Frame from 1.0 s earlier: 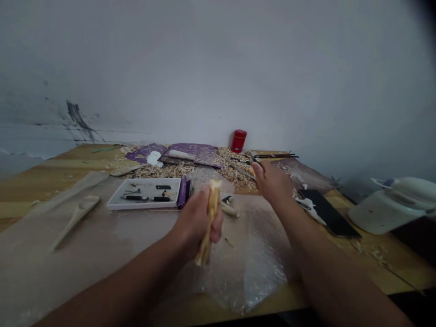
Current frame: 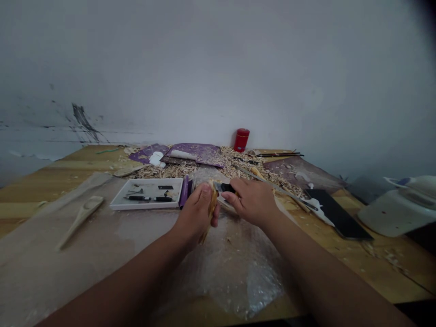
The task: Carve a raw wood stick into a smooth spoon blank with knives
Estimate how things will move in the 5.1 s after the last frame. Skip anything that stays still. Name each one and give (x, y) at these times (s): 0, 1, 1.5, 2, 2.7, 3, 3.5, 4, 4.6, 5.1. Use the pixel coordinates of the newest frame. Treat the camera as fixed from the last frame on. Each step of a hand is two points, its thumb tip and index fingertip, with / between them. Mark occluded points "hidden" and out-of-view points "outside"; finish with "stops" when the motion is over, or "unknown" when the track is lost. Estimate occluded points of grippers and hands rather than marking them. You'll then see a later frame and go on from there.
pale yellow wood stick: (211, 210) (210, 211) (211, 199) (207, 198) (207, 203) (205, 201) (205, 196) (213, 220) (204, 215) (205, 218)
black and yellow utility knife: (232, 189) (235, 185) (237, 190) (237, 195) (234, 201) (233, 199) (232, 193) (248, 183) (233, 190) (232, 190)
left hand: (210, 186)/(217, 199) (210, 186)/(221, 201) (225, 204)/(222, 198) (217, 202)/(216, 205) (205, 211)/(207, 212) (203, 210)/(205, 210) (204, 203)/(205, 202) (207, 225)/(207, 226) (222, 200)/(219, 203) (223, 209)/(221, 204)
right hand: (223, 194)/(233, 192) (226, 188)/(234, 189) (229, 195)/(238, 192) (229, 202)/(239, 196) (227, 210)/(237, 202) (225, 207)/(235, 200) (222, 199)/(233, 194) (238, 187)/(248, 186) (224, 194)/(234, 195) (222, 196)/(232, 192)

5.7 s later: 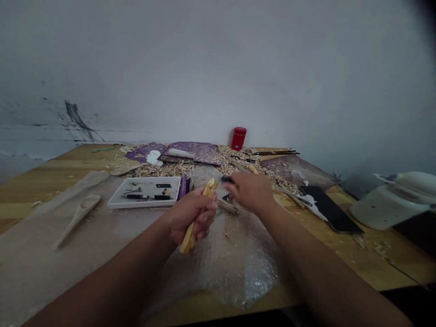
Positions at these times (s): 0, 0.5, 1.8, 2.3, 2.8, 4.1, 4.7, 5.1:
pale yellow wood stick: (197, 217) (200, 216) (202, 221) (201, 220) (196, 218) (203, 211) (204, 217) (204, 218)
black and yellow utility knife: (232, 181) (227, 187) (226, 190) (230, 188) (229, 187) (227, 189) (227, 187) (238, 175)
left hand: (220, 211)/(216, 206) (218, 206)/(214, 201) (218, 208)/(218, 203) (218, 214)/(217, 204) (214, 211)/(215, 202) (215, 203)/(213, 199) (214, 208)/(212, 203) (218, 211)/(217, 205)
right hand: (233, 180)/(243, 180) (217, 192)/(227, 192) (219, 195)/(228, 195) (220, 195)/(229, 191) (221, 193)/(231, 187) (217, 195)/(228, 192) (216, 191)/(227, 188) (232, 178)/(237, 182)

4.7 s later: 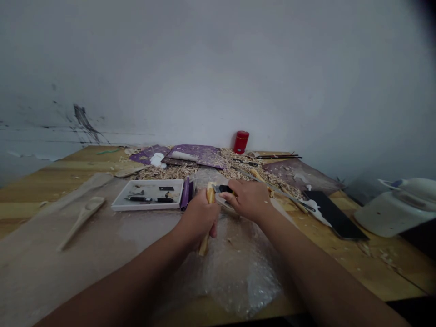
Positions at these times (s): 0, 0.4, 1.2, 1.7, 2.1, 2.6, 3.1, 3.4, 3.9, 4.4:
pale yellow wood stick: (207, 220) (208, 221) (208, 215) (206, 217) (207, 208) (208, 202) (207, 206) (201, 221) (206, 209) (206, 219)
black and yellow utility knife: (230, 190) (241, 178) (232, 193) (235, 189) (241, 182) (229, 193) (232, 189) (277, 163) (235, 191) (227, 195)
left hand: (218, 211)/(216, 205) (222, 214)/(221, 208) (220, 211)/(219, 206) (220, 216)/(218, 209) (221, 208)/(217, 203) (219, 200)/(215, 198) (217, 207)/(215, 204) (220, 211)/(216, 208) (222, 203)/(215, 201) (221, 211)/(221, 202)
right hand: (220, 194)/(230, 191) (235, 181)/(240, 185) (223, 198)/(233, 195) (232, 189)/(240, 187) (233, 186)/(240, 187) (220, 199)/(231, 195) (220, 198)/(231, 192) (266, 161)/(269, 168) (226, 196)/(236, 194) (217, 202)/(227, 198)

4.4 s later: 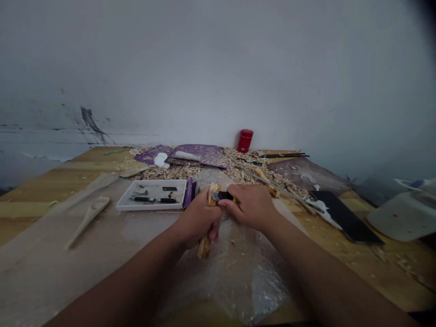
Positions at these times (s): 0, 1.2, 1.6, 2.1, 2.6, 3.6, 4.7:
pale yellow wood stick: (209, 221) (206, 225) (210, 230) (206, 226) (205, 225) (208, 229) (209, 234)
black and yellow utility knife: (230, 196) (230, 197) (247, 178) (231, 197) (231, 192) (240, 186) (248, 178)
left hand: (224, 212)/(224, 203) (223, 218)/(214, 220) (227, 225)/(224, 214) (221, 219)/(220, 214) (221, 213)/(218, 209) (222, 221)/(219, 211) (225, 231)/(222, 220)
right hand: (220, 203)/(231, 199) (218, 205)/(229, 200) (242, 179)/(246, 184) (221, 203)/(230, 200) (221, 197)/(231, 195) (231, 190)/(239, 191) (243, 179)/(249, 182)

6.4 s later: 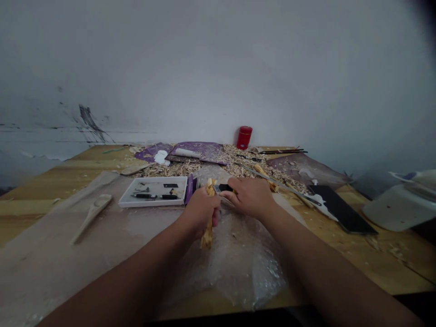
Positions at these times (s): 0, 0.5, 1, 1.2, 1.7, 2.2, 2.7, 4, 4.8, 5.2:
pale yellow wood stick: (208, 214) (209, 219) (210, 217) (210, 218) (211, 227) (209, 216) (210, 217) (209, 218) (205, 222) (200, 221)
black and yellow utility knife: (230, 188) (236, 184) (229, 193) (231, 191) (280, 160) (230, 190) (233, 189) (233, 187) (246, 183) (241, 198)
left hand: (221, 209)/(221, 204) (222, 212)/(218, 206) (223, 208)/(222, 204) (223, 210)/(223, 204) (226, 216)/(220, 210) (220, 209)/(221, 203) (219, 210)/(220, 203) (219, 211)/(220, 203) (220, 222)/(217, 213) (215, 224)/(215, 217)
right hand: (224, 190)/(234, 187) (227, 187)/(235, 187) (221, 199)/(229, 195) (222, 196)/(231, 193) (262, 159)/(264, 165) (221, 195)/(231, 192) (223, 195)/(232, 191) (223, 193)/(233, 189) (237, 188)/(245, 189) (232, 206)/(241, 199)

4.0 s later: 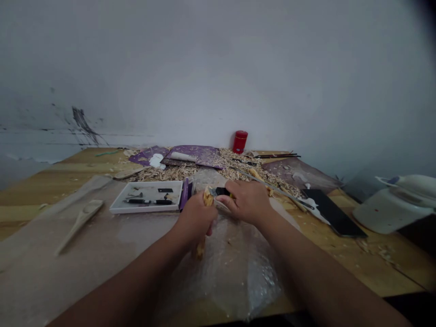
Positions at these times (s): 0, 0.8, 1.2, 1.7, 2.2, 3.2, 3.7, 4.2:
pale yellow wood stick: (204, 223) (200, 228) (195, 226) (224, 256) (207, 205) (205, 220) stops
black and yellow utility knife: (228, 192) (241, 188) (236, 202) (245, 191) (240, 191) (235, 181) (227, 195) (225, 194)
left hand: (214, 216)/(215, 208) (214, 227)/(212, 218) (210, 230)/(210, 222) (205, 267)/(215, 265) (222, 207)/(217, 207) (221, 212)/(221, 206) (218, 211)/(215, 199) (217, 211)/(214, 200)
right hand: (218, 197)/(228, 193) (232, 193)/(240, 193) (227, 211)/(237, 203) (235, 198)/(244, 194) (229, 198)/(238, 196) (231, 183)/(238, 184) (217, 201)/(227, 199) (215, 200)/(225, 195)

